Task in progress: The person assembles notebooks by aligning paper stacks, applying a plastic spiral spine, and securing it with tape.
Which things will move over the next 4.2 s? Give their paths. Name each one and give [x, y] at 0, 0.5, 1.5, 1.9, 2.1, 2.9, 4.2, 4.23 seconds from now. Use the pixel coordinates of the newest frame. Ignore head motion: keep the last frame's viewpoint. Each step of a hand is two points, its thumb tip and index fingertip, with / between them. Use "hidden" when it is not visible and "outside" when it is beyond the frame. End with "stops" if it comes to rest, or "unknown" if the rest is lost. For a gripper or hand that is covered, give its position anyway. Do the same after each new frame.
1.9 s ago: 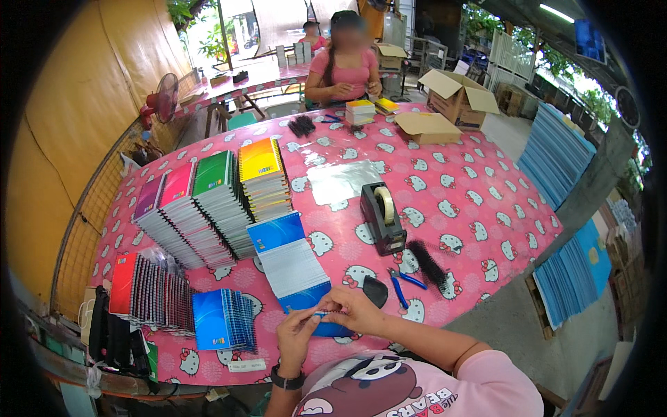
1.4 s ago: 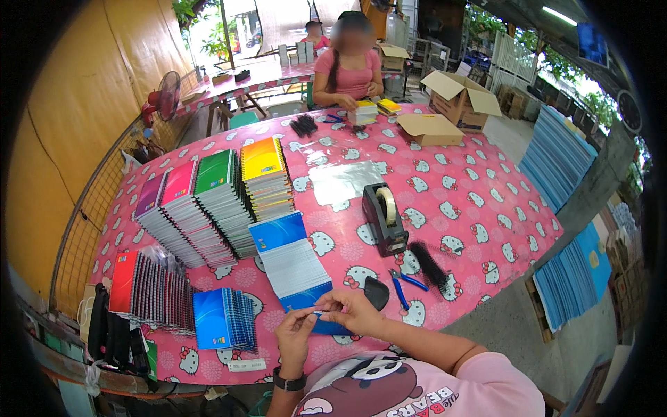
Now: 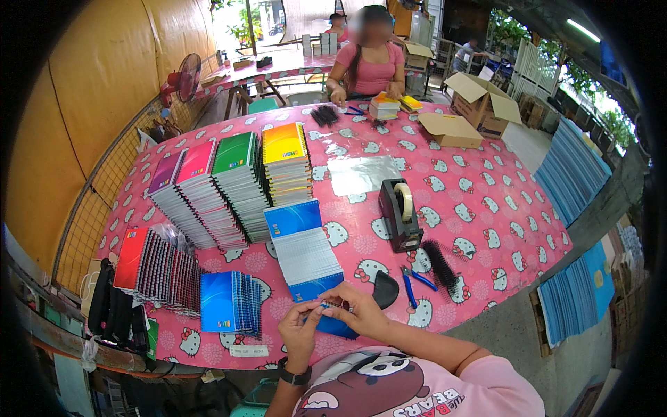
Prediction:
blue notebook: [335, 322] [337, 320] [327, 324] [319, 326] [304, 322] [224, 300] stops
left hand: [319, 310]/[317, 304] [325, 312]/[321, 304] [323, 306]/[316, 304] [318, 307]/[307, 301] [297, 312]/[273, 299] [195, 321]/[205, 302] [194, 330]/[204, 311] [194, 330]/[203, 312]
right hand: [327, 311]/[324, 300] [325, 313]/[327, 303] [325, 305]/[325, 302] [315, 307]/[313, 301] [304, 289]/[301, 282] [234, 260]/[230, 268] [238, 269]/[232, 272] [232, 273]/[229, 275]

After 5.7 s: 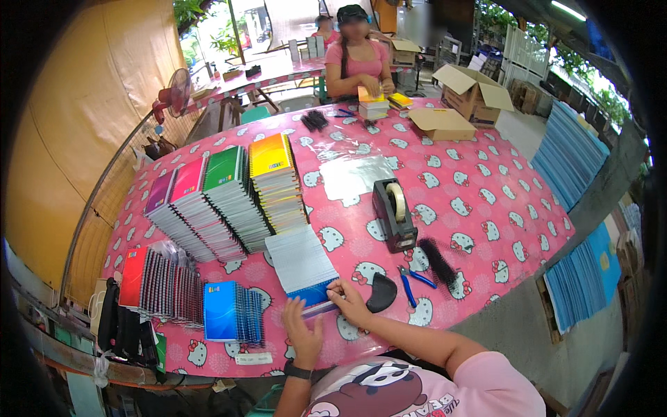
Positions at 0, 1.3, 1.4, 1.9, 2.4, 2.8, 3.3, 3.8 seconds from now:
blue notebook: [318, 309] [324, 312] [317, 315] [326, 312] [325, 312] [325, 315] [325, 314] [333, 317]
black curved rubber pad: [381, 293] [381, 293] [381, 293] [381, 293] [381, 293] [381, 293] [380, 296] [369, 304]
black spiral coil: hidden hidden [432, 264] [359, 297] [361, 304] [356, 309] [362, 319] [373, 317]
left hand: [314, 312]/[303, 302] [338, 310]/[335, 305] [335, 312]/[332, 308] [342, 312]/[340, 307] [342, 312]/[341, 306] [348, 316]/[345, 304] [350, 319]/[345, 310] [344, 321]/[338, 316]
right hand: [329, 293]/[329, 289] [455, 241]/[457, 234] [430, 247]/[427, 241] [367, 307]/[358, 299] [366, 305]/[359, 302] [361, 311]/[350, 298] [385, 315]/[376, 288] [382, 304]/[362, 306]

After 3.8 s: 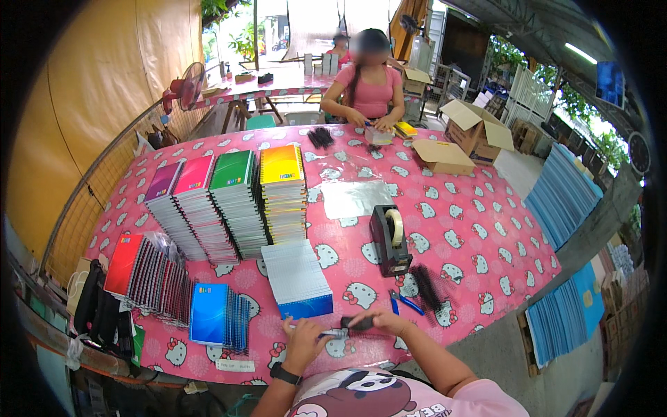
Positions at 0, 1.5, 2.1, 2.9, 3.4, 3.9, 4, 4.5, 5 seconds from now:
blue notebook: [319, 333] [314, 339] [319, 337] [330, 338] [335, 341] [320, 333] [316, 333] [314, 332] [305, 337]
black curved rubber pad: [359, 323] [336, 333] [331, 330] [329, 322] [366, 306] [369, 300] stops
black spiral coil: [361, 336] [345, 341] [343, 344] [342, 339] [346, 334] [318, 317] [313, 318] [309, 321] [293, 322]
left hand: [330, 338]/[325, 332] [320, 344]/[314, 333] [308, 336]/[302, 323] [309, 333]/[309, 321] [319, 332]/[321, 326] [310, 323]/[310, 317] [306, 323]/[306, 318] [307, 325]/[304, 321] [299, 323]/[292, 317]
right hand: [372, 324]/[350, 324] [346, 338]/[332, 335] [337, 333]/[328, 326] [332, 326]/[322, 321] [368, 319]/[370, 301] [319, 325]/[316, 313] [314, 324]/[310, 312] [309, 325]/[312, 317] [303, 326]/[299, 313]

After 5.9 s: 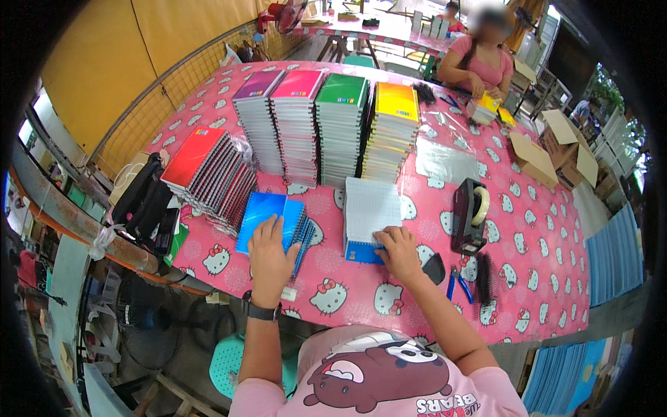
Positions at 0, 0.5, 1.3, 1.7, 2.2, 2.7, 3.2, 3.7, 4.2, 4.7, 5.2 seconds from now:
blue notebook: [367, 252] [365, 248] [373, 274] [381, 272] [377, 275] [373, 276] [373, 276] [372, 280] [373, 282] [369, 287] [377, 290]
black curved rubber pad: [434, 269] [434, 269] [434, 269] [434, 269] [434, 269] [434, 269] [434, 269] [434, 269] [434, 269] [422, 272] [414, 292]
black spiral coil: [283, 223] [293, 229] [291, 234] stops
black spiral coil: hidden hidden hidden hidden [481, 274] [411, 278] [409, 279] [406, 287] [407, 293] [407, 302] [413, 304]
left hand: [293, 241]/[277, 216] [292, 248]/[287, 227] [367, 278]/[359, 264] [376, 276]/[386, 268] [382, 282]/[384, 273] [383, 283]/[386, 276] [383, 284]/[388, 277] [383, 287]/[387, 279] [394, 295]/[395, 285] [397, 296]/[396, 285] [383, 298]/[380, 284]
right hand: [380, 251]/[377, 236] [379, 257]/[380, 251] [380, 278]/[382, 269] [413, 275]/[413, 267] [465, 279]/[468, 275] [417, 283]/[415, 274] [411, 283]/[409, 276] [408, 284]/[404, 272] [405, 289]/[400, 268] [412, 289]/[427, 262] [421, 299]/[407, 287]

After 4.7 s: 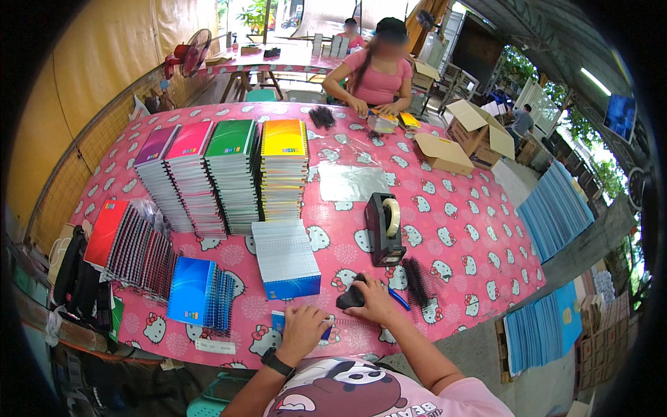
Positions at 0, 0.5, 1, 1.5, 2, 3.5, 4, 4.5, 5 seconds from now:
blue notebook: [301, 324] [310, 325] [311, 325] [303, 319] [310, 325] [318, 322] [315, 321] [307, 323] [198, 285]
black curved rubber pad: [351, 295] [347, 318] [338, 319] [330, 313] [323, 313] [348, 302] stops
black spiral coil: [344, 327] [350, 329] [343, 328] [332, 326] [335, 330] [316, 304] [309, 307] [294, 302] hidden
left hand: [332, 325]/[328, 315] [319, 330]/[313, 318] [319, 331]/[315, 309] [291, 314]/[276, 292] [287, 319]/[286, 307] [308, 308]/[306, 302] [303, 309]/[299, 304] [294, 305]/[288, 296] [205, 251]/[203, 249]
right hand: [347, 312]/[354, 283] [355, 323]/[339, 314] [338, 319]/[330, 312] [337, 319]/[323, 311] [332, 320]/[317, 313] [311, 310]/[311, 297] [305, 313]/[308, 303] [305, 310]/[303, 292] outside

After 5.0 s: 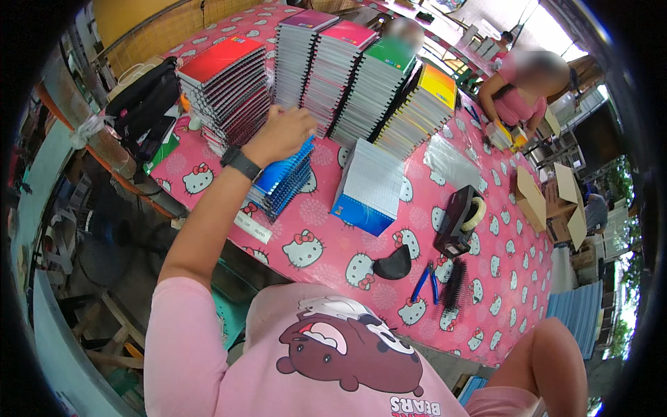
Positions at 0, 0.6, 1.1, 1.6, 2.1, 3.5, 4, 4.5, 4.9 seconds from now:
blue notebook: [283, 158] [296, 153] [289, 154] [289, 153] [291, 154] [280, 155] stops
blue notebook: [363, 216] [363, 216] [363, 216] [363, 216] [363, 216] [371, 220] [352, 240] [357, 252] [358, 250]
left hand: [317, 132]/[313, 130] [306, 173]/[308, 123] [317, 161]/[310, 127] [286, 190]/[279, 122] [278, 191]/[285, 122] [375, 216]/[383, 210] [356, 243]/[361, 241] [355, 254]/[369, 252] [356, 257]/[370, 255]
right hand: outside outside outside outside outside [450, 404]/[406, 379] [416, 285]/[420, 274] [445, 298]/[448, 297] [441, 290]/[446, 290]

